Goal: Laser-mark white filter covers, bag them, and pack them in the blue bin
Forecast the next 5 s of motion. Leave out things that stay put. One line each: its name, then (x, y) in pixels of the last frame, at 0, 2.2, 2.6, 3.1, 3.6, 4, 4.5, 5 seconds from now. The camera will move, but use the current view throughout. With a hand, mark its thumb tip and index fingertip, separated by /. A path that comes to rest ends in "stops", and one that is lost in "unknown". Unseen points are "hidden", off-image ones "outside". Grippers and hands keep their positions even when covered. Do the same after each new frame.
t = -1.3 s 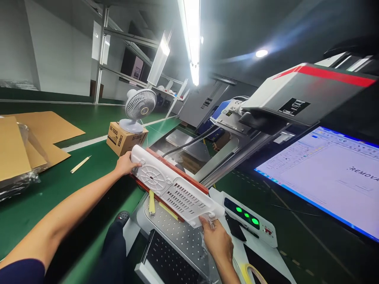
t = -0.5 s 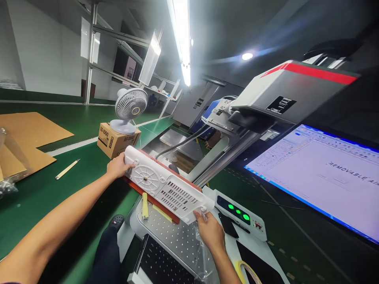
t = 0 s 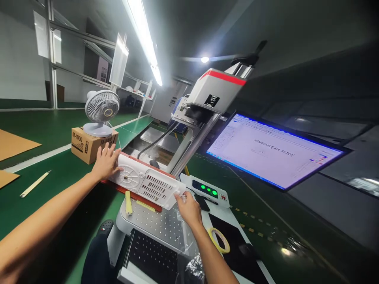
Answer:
clear plastic bag: (192, 256) outside outside outside outside outside outside outside
left hand: (121, 167)/(119, 150) (18, 221)/(17, 218) (23, 227)/(25, 224) (18, 228)/(22, 224) (83, 282)/(87, 278) outside outside outside
right hand: (177, 194)/(180, 195) (195, 279)/(189, 273) (199, 280)/outside (200, 281)/outside outside unknown

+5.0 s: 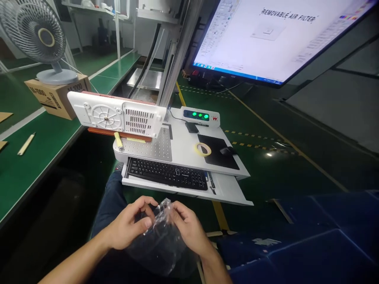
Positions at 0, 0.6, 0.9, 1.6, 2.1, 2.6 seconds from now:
clear plastic bag: (161, 241) (172, 242) (173, 245) (184, 249) (185, 254) (159, 188)
left hand: (155, 225)/(157, 206) (157, 247)/(163, 223) (168, 246)/(164, 238) (162, 230)/(163, 228) (160, 234)/(164, 227) (137, 179)/(140, 180)
right hand: (168, 207)/(166, 216) (195, 213)/(190, 227) (181, 207)/(176, 207) (208, 224)/(203, 221) unknown

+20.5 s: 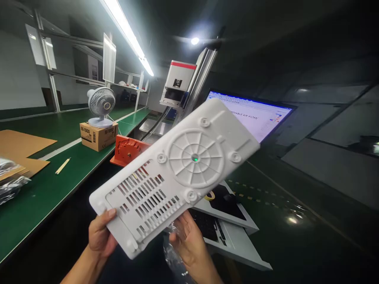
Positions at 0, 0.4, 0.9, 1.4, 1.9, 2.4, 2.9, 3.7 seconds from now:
white plastic filter cover: (175, 175) (230, 164) (170, 220) (154, 179) (149, 158) (149, 157) (147, 156) (145, 155)
clear plastic bag: (175, 256) (224, 238) (274, 234) (207, 202) (180, 190) (178, 190) (179, 191) (181, 195)
left hand: (113, 206)/(122, 189) (131, 214)/(113, 188) (125, 223)/(118, 217) (108, 176)/(99, 169) (120, 151)/(113, 146) (119, 152)/(112, 146) (120, 151)/(113, 145) (125, 145)/(117, 133)
right hand: (170, 227)/(171, 200) (212, 213)/(220, 209) (219, 230)/(213, 222) unknown

